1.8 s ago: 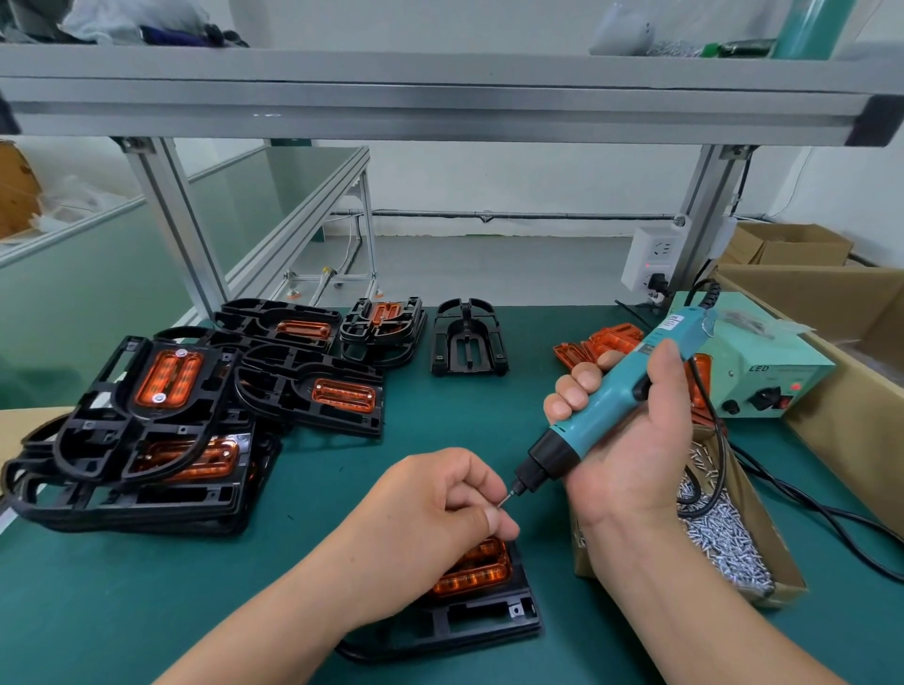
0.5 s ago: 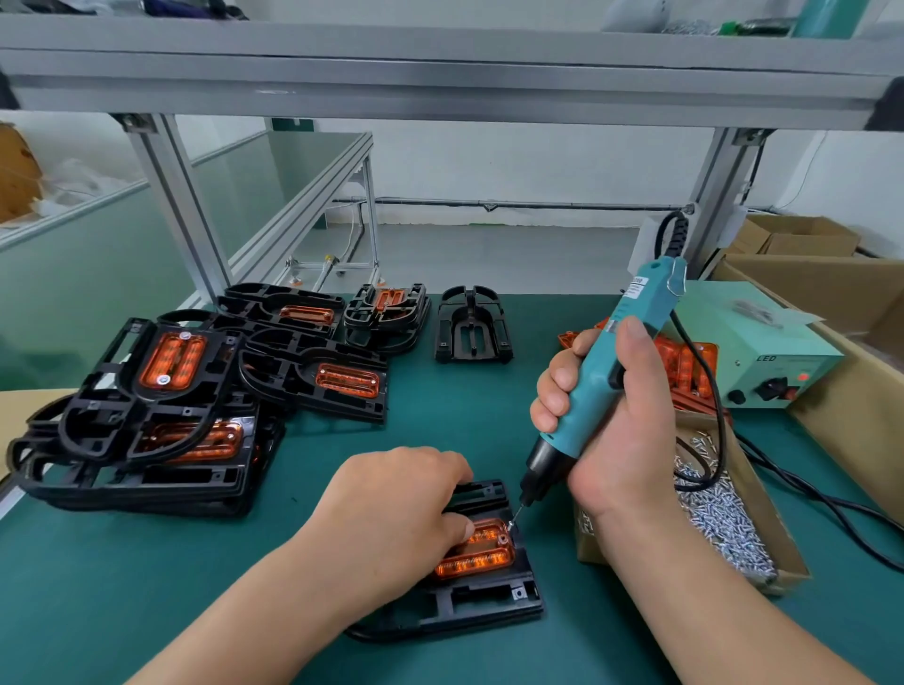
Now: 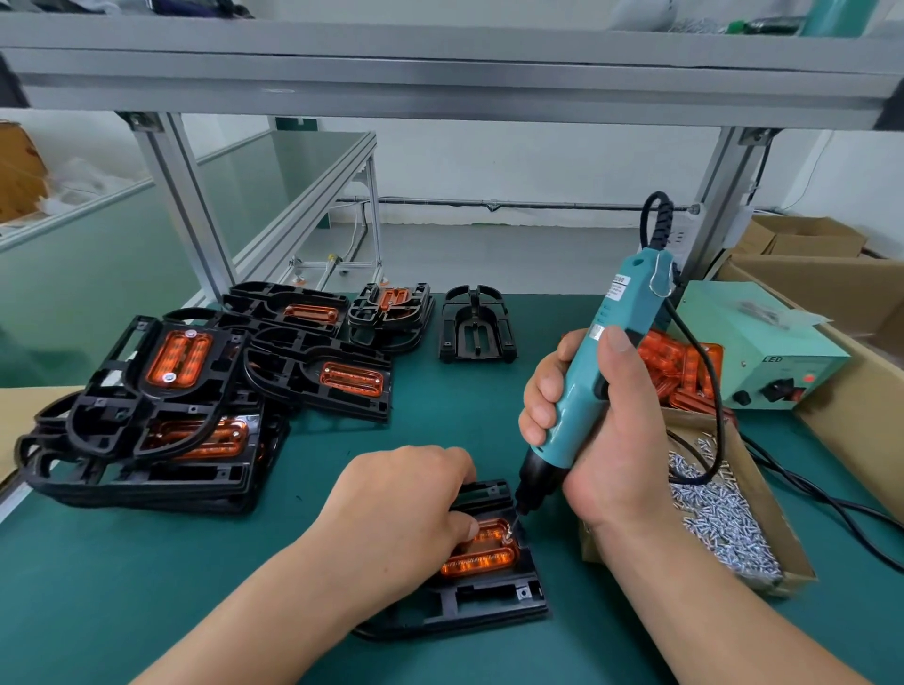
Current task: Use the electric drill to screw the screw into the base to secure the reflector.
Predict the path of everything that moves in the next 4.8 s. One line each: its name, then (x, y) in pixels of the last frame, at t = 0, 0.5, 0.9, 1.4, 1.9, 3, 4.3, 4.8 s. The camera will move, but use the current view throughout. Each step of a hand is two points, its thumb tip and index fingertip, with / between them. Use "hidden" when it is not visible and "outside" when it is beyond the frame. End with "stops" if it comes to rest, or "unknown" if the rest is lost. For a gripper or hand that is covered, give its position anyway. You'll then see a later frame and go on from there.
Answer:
teal electric screwdriver: (597, 370) (577, 366) (568, 369) (567, 371) (566, 373) (547, 377) (627, 383) (623, 383)
black plastic base with orange reflector: (455, 572) (455, 572) (455, 573) (454, 572) (453, 572) (453, 570) (437, 567) (437, 567)
left hand: (481, 507)/(469, 461) (478, 508)/(462, 475) (474, 509)/(456, 482) (476, 508)/(459, 483) (474, 508)/(461, 476) (474, 510)/(456, 486) (440, 461)/(468, 414) (442, 424)/(461, 410)
right hand: (596, 335)/(558, 358) (560, 351)/(521, 368) (548, 360)/(511, 373) (549, 362)/(512, 374) (547, 365)/(513, 379) (519, 373)/(495, 394) (664, 331)/(612, 357) (657, 333)/(608, 358)

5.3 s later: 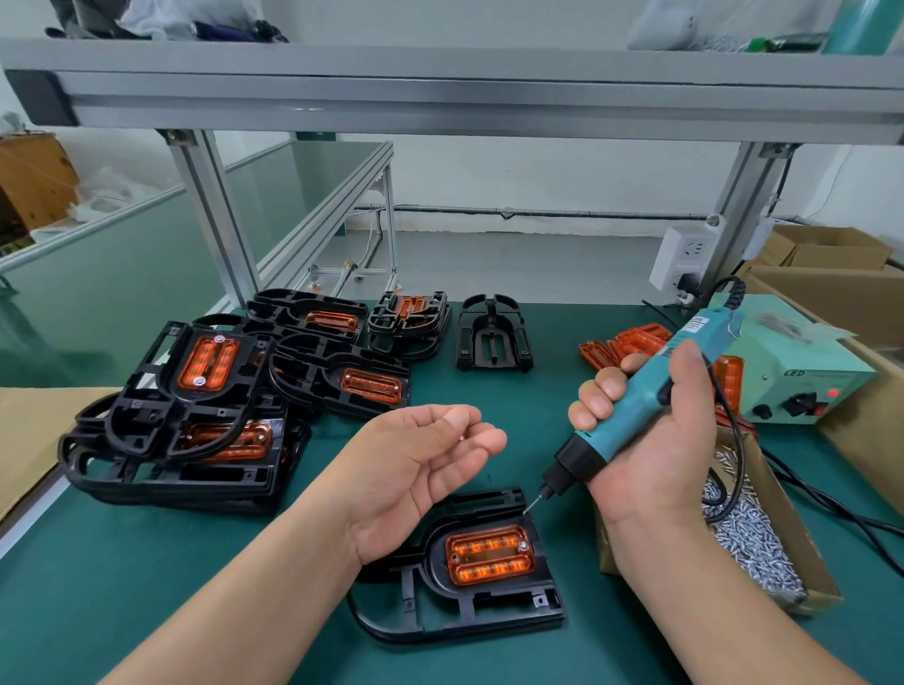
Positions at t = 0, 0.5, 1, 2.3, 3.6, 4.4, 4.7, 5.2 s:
teal electric screwdriver: (641, 395) (645, 395) (646, 392) (654, 388) (640, 392) (557, 388) (538, 387) (452, 388)
black plastic base with orange reflector: (458, 571) (458, 571) (458, 571) (458, 571) (458, 571) (450, 578) (446, 579) (436, 584)
small silver screw: (462, 438) (476, 449) (490, 460) (520, 489) (516, 496) (458, 541) (456, 543) (454, 551)
left hand: (464, 416)/(476, 421) (476, 445)/(491, 434) (492, 445)/(499, 460) (515, 488)/(525, 487) (468, 440)/(470, 457) (463, 514)/(443, 503) (463, 515)/(443, 506) (440, 507)/(419, 512)
right hand: (673, 345)/(625, 371) (676, 343)/(630, 368) (687, 340)/(636, 365) (703, 340)/(647, 362) (684, 341)/(634, 368) (543, 364)/(518, 382) (518, 373)/(497, 386) (411, 397)/(416, 405)

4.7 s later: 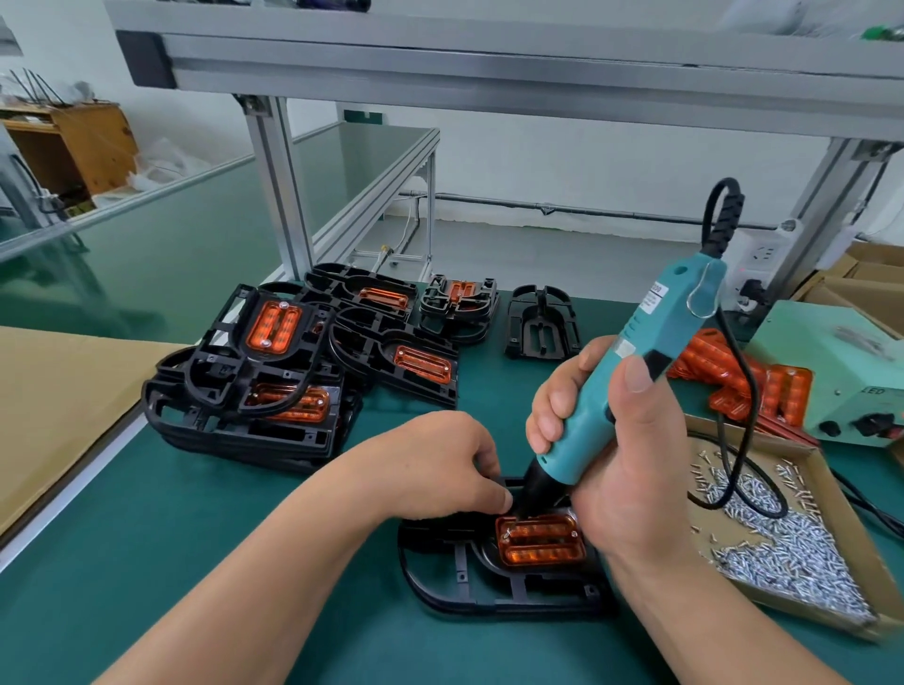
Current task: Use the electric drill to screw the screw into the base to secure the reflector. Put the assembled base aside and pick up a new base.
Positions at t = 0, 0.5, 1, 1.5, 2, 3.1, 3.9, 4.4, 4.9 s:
teal electric screwdriver: (621, 374) (535, 366) (512, 367) (524, 375) (611, 345) (693, 383) (703, 382) (709, 381) (714, 384)
black plastic base with orange reflector: (506, 556) (502, 559) (501, 558) (502, 560) (505, 559) (437, 488) (441, 454) (457, 454) (368, 329)
left hand: (514, 498)/(493, 488) (492, 488)/(476, 489) (482, 480)/(469, 489) (474, 478)/(468, 488) (512, 502)/(483, 500) (411, 440)/(395, 429) (443, 396)/(439, 398) (452, 397)/(434, 406) (341, 309)/(321, 329)
right hand: (610, 356)/(571, 371) (501, 369)/(490, 382) (482, 379)/(475, 390) (491, 385)/(473, 391) (588, 342)/(538, 336) (734, 331)/(680, 350) (743, 327)/(692, 349) (751, 329)/(697, 350) (757, 327)/(703, 348)

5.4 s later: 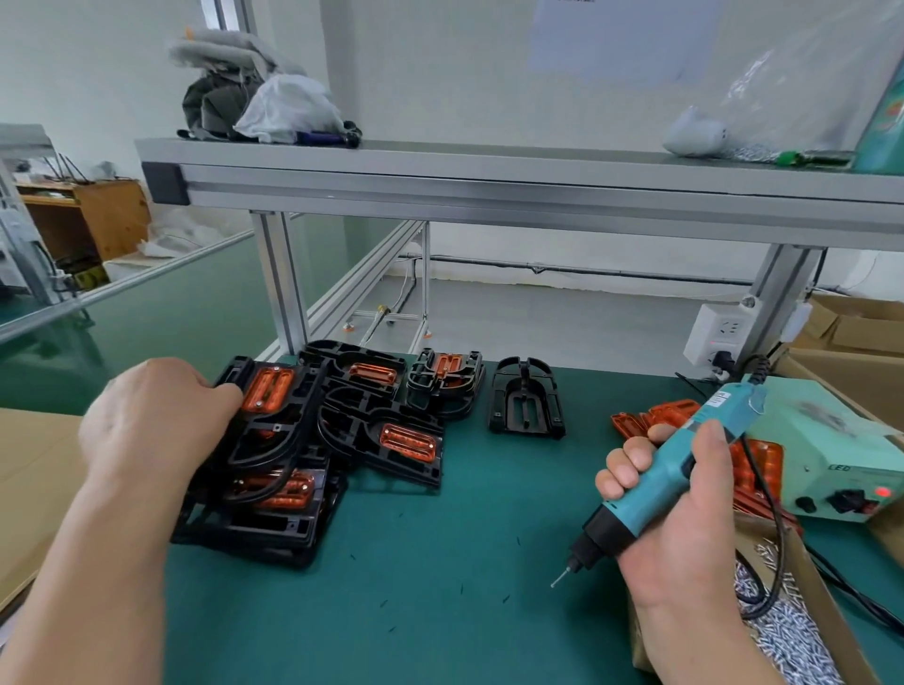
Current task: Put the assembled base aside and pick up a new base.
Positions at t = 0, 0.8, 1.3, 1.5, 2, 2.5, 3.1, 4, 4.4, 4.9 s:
teal electric screwdriver: (667, 470) (666, 472) (671, 476) (671, 476) (679, 476) (700, 469) (709, 469) (769, 464) (772, 472) (769, 473)
black plastic base: (527, 398) (527, 398) (527, 398) (530, 395) (547, 411) (546, 484) (527, 528) (502, 593) stops
left hand: (220, 399)/(205, 431) (245, 322)/(245, 332) (499, 433)/(491, 445) (494, 419)/(492, 406) (529, 431)/(513, 435) (545, 502)/(536, 507) (537, 567)/(529, 527) (565, 500)/(535, 521) (600, 433)/(602, 444) (618, 409)/(611, 414)
right hand: (700, 418)/(653, 437) (701, 421)/(653, 438) (702, 421)/(659, 437) (701, 422)/(657, 437) (714, 422)/(667, 436) (733, 416)/(689, 433) (741, 417)/(694, 433) (815, 420)/(762, 435) (822, 427)/(770, 441) unknown

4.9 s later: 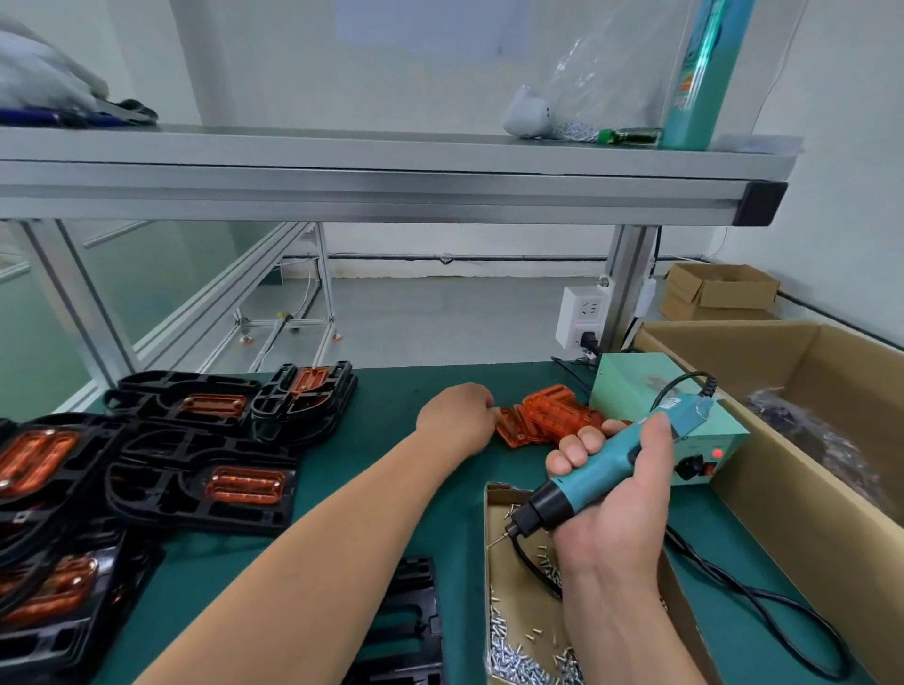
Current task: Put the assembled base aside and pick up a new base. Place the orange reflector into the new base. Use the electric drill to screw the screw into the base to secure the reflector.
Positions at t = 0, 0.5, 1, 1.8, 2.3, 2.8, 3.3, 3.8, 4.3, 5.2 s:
teal electric screwdriver: (611, 461) (608, 463) (599, 458) (582, 458) (577, 460) (579, 460) (579, 460) (580, 461) (575, 460) (521, 478)
orange reflector: (508, 427) (467, 460) (370, 530) (357, 593) (361, 651) (351, 669) (355, 676) outside stops
left hand: (492, 405)/(488, 409) (434, 456)/(415, 456) (343, 521)/(337, 531) (345, 567)/(333, 578) (351, 608)/(318, 641) (360, 602)/(341, 595) (359, 619)/(353, 618) (310, 598)/(374, 592) (341, 576)/(367, 588) (370, 612)/(396, 602)

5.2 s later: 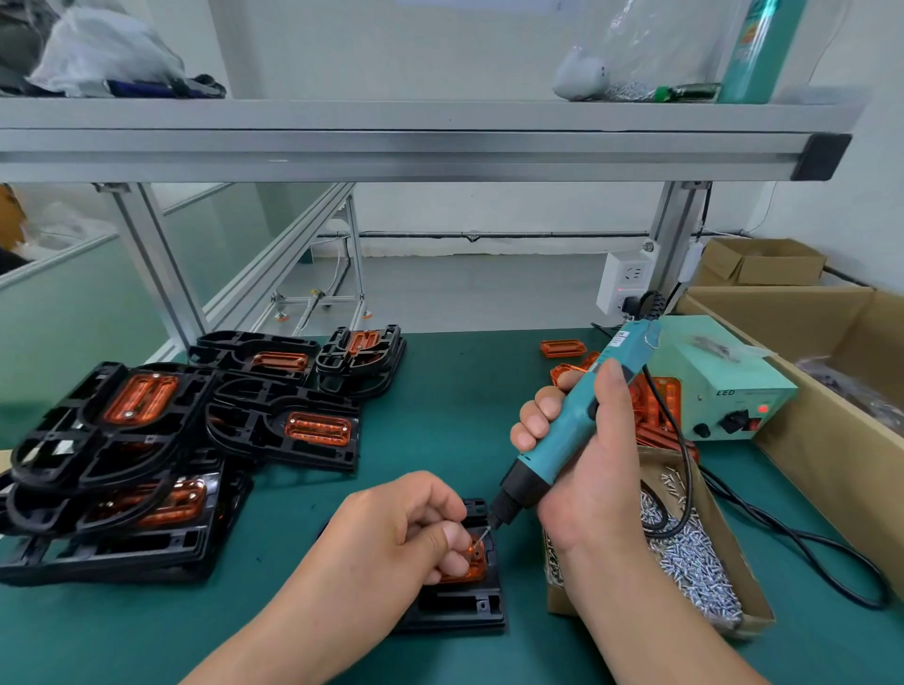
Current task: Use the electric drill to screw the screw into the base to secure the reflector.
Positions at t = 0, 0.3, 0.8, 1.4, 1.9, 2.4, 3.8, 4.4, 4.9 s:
teal electric screwdriver: (579, 417) (578, 418) (581, 420) (584, 420) (601, 415) (674, 401) (672, 386) (663, 406) (665, 407)
left hand: (443, 528)/(469, 517) (456, 536)/(476, 515) (460, 540)/(479, 522) (463, 544)/(470, 536) (456, 528)/(466, 524) (563, 539)/(574, 531) (593, 547)/(594, 548) (597, 567)/(604, 554) (587, 551)/(606, 562)
right hand: (599, 365)/(560, 384) (597, 365)/(558, 387) (602, 366)/(563, 385) (611, 366)/(570, 386) (630, 362)/(590, 385) (714, 354)/(668, 374) (698, 337)/(663, 362) (693, 355)/(658, 378) (697, 356)/(658, 379)

